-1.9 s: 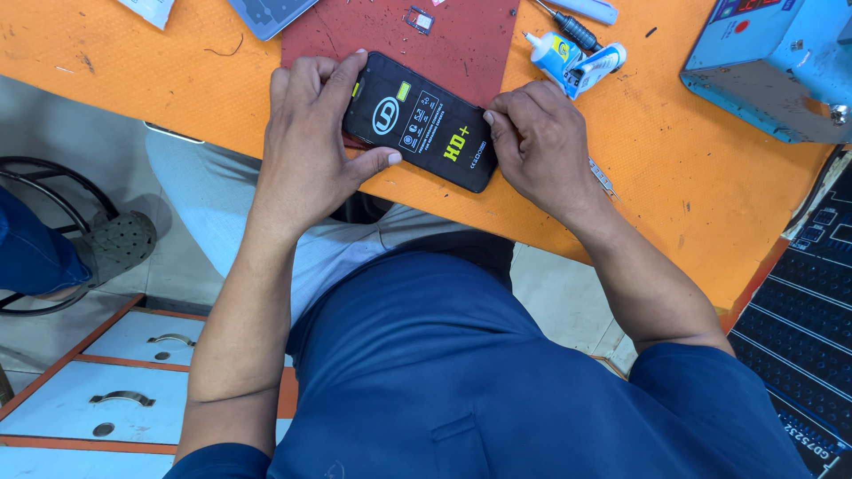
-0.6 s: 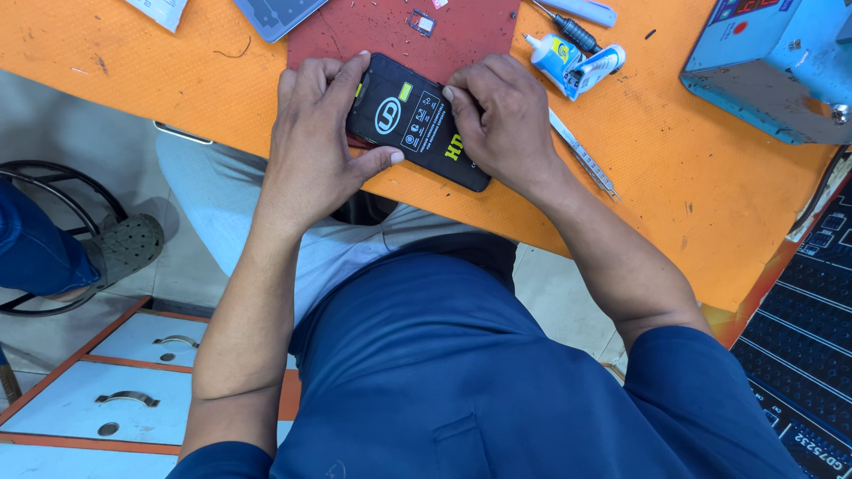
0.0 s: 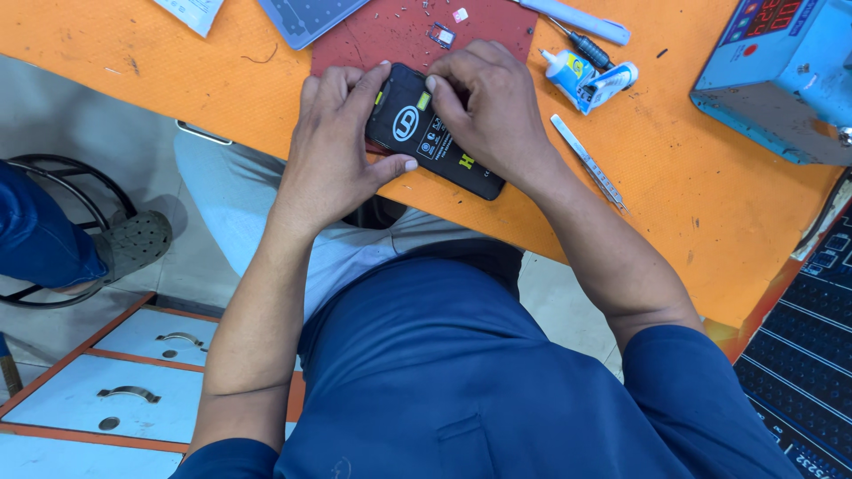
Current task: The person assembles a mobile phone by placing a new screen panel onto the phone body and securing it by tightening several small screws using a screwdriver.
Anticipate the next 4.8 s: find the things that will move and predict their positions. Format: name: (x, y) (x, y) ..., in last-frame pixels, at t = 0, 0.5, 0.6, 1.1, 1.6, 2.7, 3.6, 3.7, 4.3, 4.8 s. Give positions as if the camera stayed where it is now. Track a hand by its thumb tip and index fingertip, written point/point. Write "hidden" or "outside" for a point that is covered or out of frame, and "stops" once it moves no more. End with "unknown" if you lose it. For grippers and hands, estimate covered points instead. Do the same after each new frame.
black phone with HD+ screen film: (435, 133) (433, 134) (433, 132) (438, 132) (440, 132) (438, 135) (436, 142) (431, 146) (441, 150) (435, 133)
small thin metal blade: hidden hidden (417, 69) (417, 64) (416, 63) (434, 82) hidden hidden (502, 131) (540, 119)
left hand: (412, 171)/(385, 68) (412, 171)/(385, 65) (411, 170)/(386, 66) (412, 171)/(385, 66) (412, 171)/(385, 66) (412, 171)/(385, 66) (416, 179)/(397, 60) (414, 180)/(388, 60) (414, 181)/(389, 61) (436, 189)/(456, 109)
right hand: (432, 83)/(435, 77) (426, 77)/(428, 73) (425, 71)/(427, 66) (430, 62)/(430, 60) (429, 62)/(431, 58) (441, 87)/(439, 77) (450, 96)/(452, 92) (456, 102)/(455, 99) (512, 138)/(515, 130) (551, 129)/(561, 121)

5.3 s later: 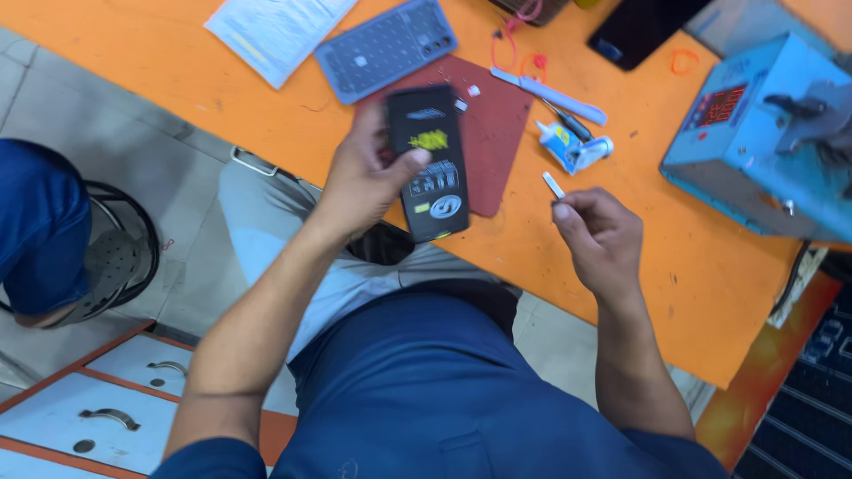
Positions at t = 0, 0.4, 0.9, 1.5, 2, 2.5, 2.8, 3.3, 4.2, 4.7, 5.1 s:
black phone with HD+ screen film: (427, 164) (446, 154) (450, 155) (449, 159) (448, 158) (449, 158) (446, 156) (444, 157) (440, 159) (438, 159) (432, 164)
small thin metal blade: (552, 186) (525, 184) (504, 172) (509, 174) (502, 170) (505, 171) (495, 164) hidden hidden hidden hidden
left hand: (438, 162)/(427, 107) (430, 164)/(414, 147) (448, 202)/(398, 104) (439, 209)/(399, 103) (438, 207)/(399, 102) (440, 205)/(401, 103) (439, 203)/(400, 101) (439, 204)/(397, 102) (436, 204)/(396, 100) (435, 202)/(392, 98) (431, 206)/(387, 100)
right hand: (560, 208)/(560, 208) (532, 189)/(532, 186) (513, 176)/(512, 170) (514, 177)/(514, 169) (509, 176)/(510, 168) (511, 177)/(516, 177) (501, 168)/(506, 169) (478, 147)/(484, 151) (434, 110)/(441, 112) (421, 106)/(428, 102) (419, 104)/(423, 102)

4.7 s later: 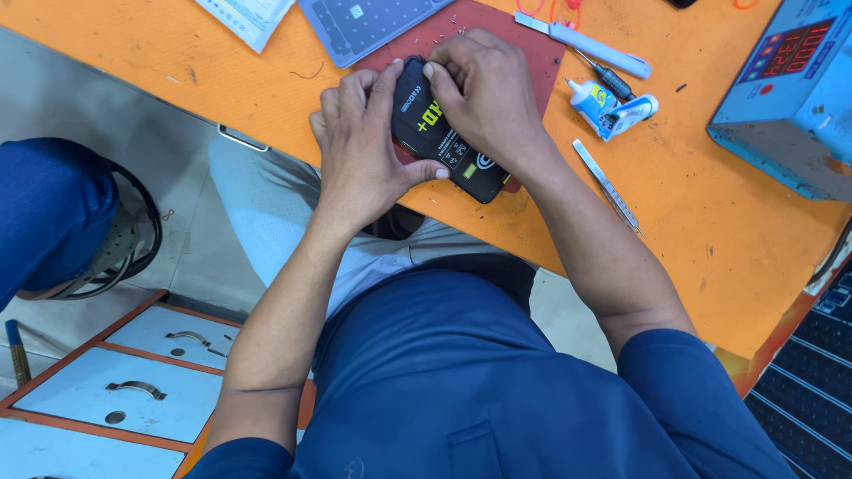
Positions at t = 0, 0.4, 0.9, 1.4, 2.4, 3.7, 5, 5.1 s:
black phone with HD+ screen film: (451, 132) (444, 138) (445, 147) (452, 136) (453, 134) (462, 137) (471, 131) (474, 121)
small thin metal blade: hidden hidden hidden hidden hidden (546, 168) (570, 152) (572, 160)
left hand: (449, 180)/(396, 62) (443, 184)/(390, 64) (445, 192)/(389, 70) (450, 185)/(396, 68) (452, 185)/(398, 72) (449, 189)/(401, 76) (510, 186)/(478, 75) (517, 171)/(461, 54)
right hand: (431, 68)/(439, 63) (428, 66)/(433, 63) (426, 65)/(433, 62) (456, 88)/(461, 87) (496, 120)/(497, 117) (553, 175)/(556, 174) (568, 171)/(570, 154) (573, 168)/(576, 150)

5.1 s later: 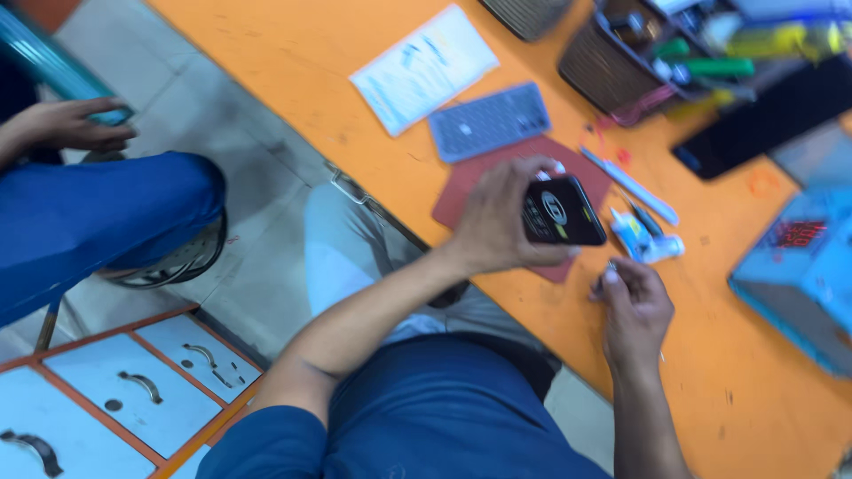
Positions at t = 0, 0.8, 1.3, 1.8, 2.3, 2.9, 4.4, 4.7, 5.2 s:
black phone with HD+ screen film: (549, 210) (532, 198) (536, 189) (538, 182) (535, 186) (521, 193) (490, 204) stops
small thin metal blade: (610, 267) (588, 215) (576, 182) (578, 173) (571, 176) (556, 185) (529, 209) stops
left hand: (572, 255)/(551, 164) (564, 203)/(527, 158) (572, 188)/(534, 148) (573, 183)/(534, 149) (568, 185)/(533, 150) (555, 195)/(517, 160) (536, 211)/(515, 216) stops
right hand: (610, 273)/(614, 260) (593, 225)/(601, 213) (576, 192)/(585, 185) (576, 183)/(589, 176) (575, 181)/(584, 173) (560, 194)/(568, 183) (533, 218)/(540, 207) (531, 222)/(538, 211) (532, 218)/(534, 204)

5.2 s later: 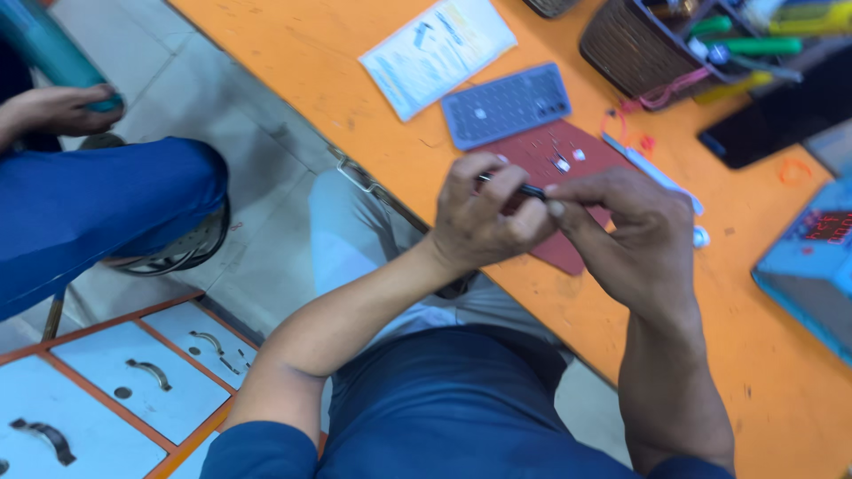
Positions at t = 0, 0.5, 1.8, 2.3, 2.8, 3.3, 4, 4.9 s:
black phone with HD+ screen film: (514, 190) (524, 179) (530, 182) (541, 191) (543, 185) (546, 188) (531, 194) (487, 178)
small thin metal blade: (547, 197) (554, 168) (552, 172) (575, 179) (575, 170) (573, 177) (573, 189) hidden
left hand: (559, 198)/(534, 204) (559, 195)/(532, 186) (556, 195)/(522, 163) (569, 188)/(543, 161) (570, 182)/(544, 156) (572, 182)/(548, 162) (552, 194)/(551, 161) (485, 167)/(457, 139)
right hand: (555, 204)/(558, 190) (568, 192)/(573, 175) (564, 189)/(572, 181) (579, 190)/(587, 188) (577, 180)/(585, 181) (576, 175)/(585, 175) (574, 196)/(584, 192) (508, 198)/(514, 179)

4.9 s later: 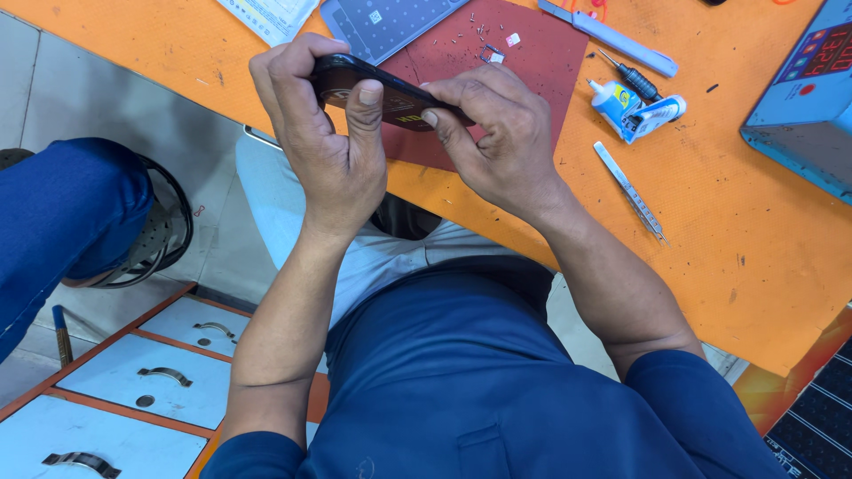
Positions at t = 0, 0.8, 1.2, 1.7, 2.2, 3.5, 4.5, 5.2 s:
black phone with HD+ screen film: (393, 96) (466, 110) (483, 102) (474, 90) (514, 80) (533, 75) (480, 80) (473, 104)
left hand: (377, 82)/(335, 53) (420, 131)/(429, 88) (429, 129)/(439, 100) (425, 126)/(432, 110) (465, 115)/(487, 78) (488, 108)/(504, 82) (464, 100)/(478, 103) (458, 124)/(479, 103)
right hand: (431, 113)/(429, 86) (479, 120)/(490, 101) (488, 114)/(497, 94) (494, 99)/(488, 90) (525, 74)/(531, 22) (539, 90)/(542, 67) (540, 50)/(533, 55) (524, 121)/(510, 96)

